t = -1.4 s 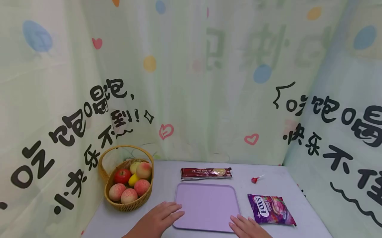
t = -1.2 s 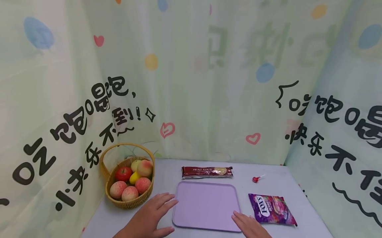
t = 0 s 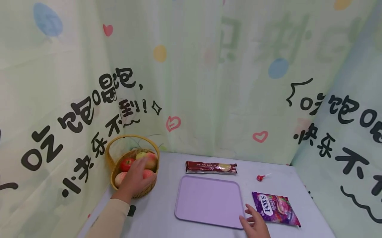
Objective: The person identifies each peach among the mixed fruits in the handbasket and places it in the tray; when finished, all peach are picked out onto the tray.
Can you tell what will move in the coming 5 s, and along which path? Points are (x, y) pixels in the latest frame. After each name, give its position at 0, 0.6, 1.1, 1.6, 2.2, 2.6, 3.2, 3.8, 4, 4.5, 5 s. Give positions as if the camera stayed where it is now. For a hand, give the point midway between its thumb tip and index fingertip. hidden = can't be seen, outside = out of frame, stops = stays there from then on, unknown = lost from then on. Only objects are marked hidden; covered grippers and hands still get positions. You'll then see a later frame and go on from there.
yellow peach with pink blush: (150, 161) (150, 160) (151, 160) (151, 160) (151, 159) (150, 160) (147, 161) (148, 162) (149, 163) (160, 166) (171, 168)
left hand: (159, 165) (157, 158) (158, 157) (156, 159) (157, 158) (157, 159) (153, 159) (155, 161) (157, 162) (168, 164) (179, 167)
right hand: (246, 207) (245, 212) (245, 215) stops

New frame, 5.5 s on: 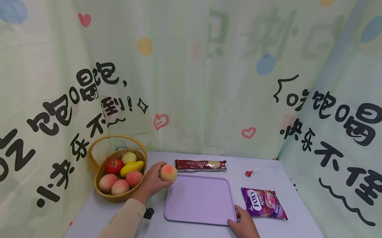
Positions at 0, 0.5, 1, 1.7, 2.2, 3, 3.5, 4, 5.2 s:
yellow peach with pink blush: (168, 174) (174, 179) (179, 182) stops
left hand: (176, 171) (183, 177) (186, 180) (188, 181) (188, 180) (176, 180) (166, 177) (156, 173) (144, 170)

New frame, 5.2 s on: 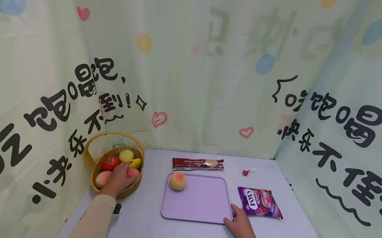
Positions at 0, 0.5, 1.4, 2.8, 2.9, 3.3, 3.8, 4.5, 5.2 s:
pink peach: (133, 175) (132, 174) (133, 173) (128, 167) (129, 167) (131, 166) (134, 168) (142, 173) (152, 177)
left hand: (142, 168) (141, 169) (142, 170) (138, 165) (138, 164) (141, 164) (143, 165) (152, 170) (161, 175)

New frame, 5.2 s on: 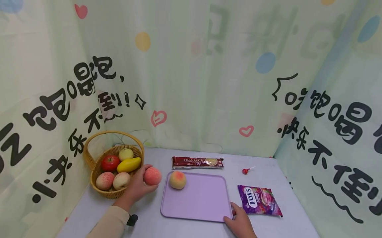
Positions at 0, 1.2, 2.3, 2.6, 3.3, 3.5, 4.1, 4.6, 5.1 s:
pink peach: (152, 176) (184, 184) (199, 186) (201, 186) (204, 184) stops
left hand: (161, 174) (192, 182) (206, 184) (207, 184) (210, 181) (211, 181) (212, 181) (209, 182) (186, 187)

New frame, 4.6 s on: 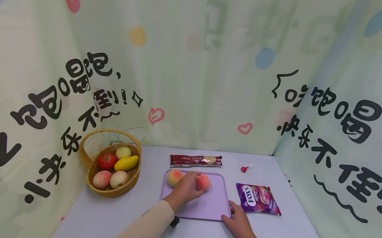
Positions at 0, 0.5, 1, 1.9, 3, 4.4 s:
pink and cream peach: (119, 180) (119, 180) (119, 180) hidden (120, 177) (123, 170)
left hand: (207, 181) (184, 186) (164, 180) (140, 168) (130, 172) (133, 165)

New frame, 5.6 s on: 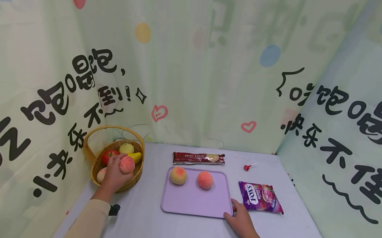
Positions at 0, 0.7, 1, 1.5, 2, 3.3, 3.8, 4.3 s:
pink and cream peach: (127, 165) (141, 173) (144, 174) (149, 178) (158, 183) (175, 195) (176, 198) (177, 198)
left hand: (137, 163) (152, 170) (154, 172) (159, 177) (168, 181) (184, 193) (186, 196) (181, 194)

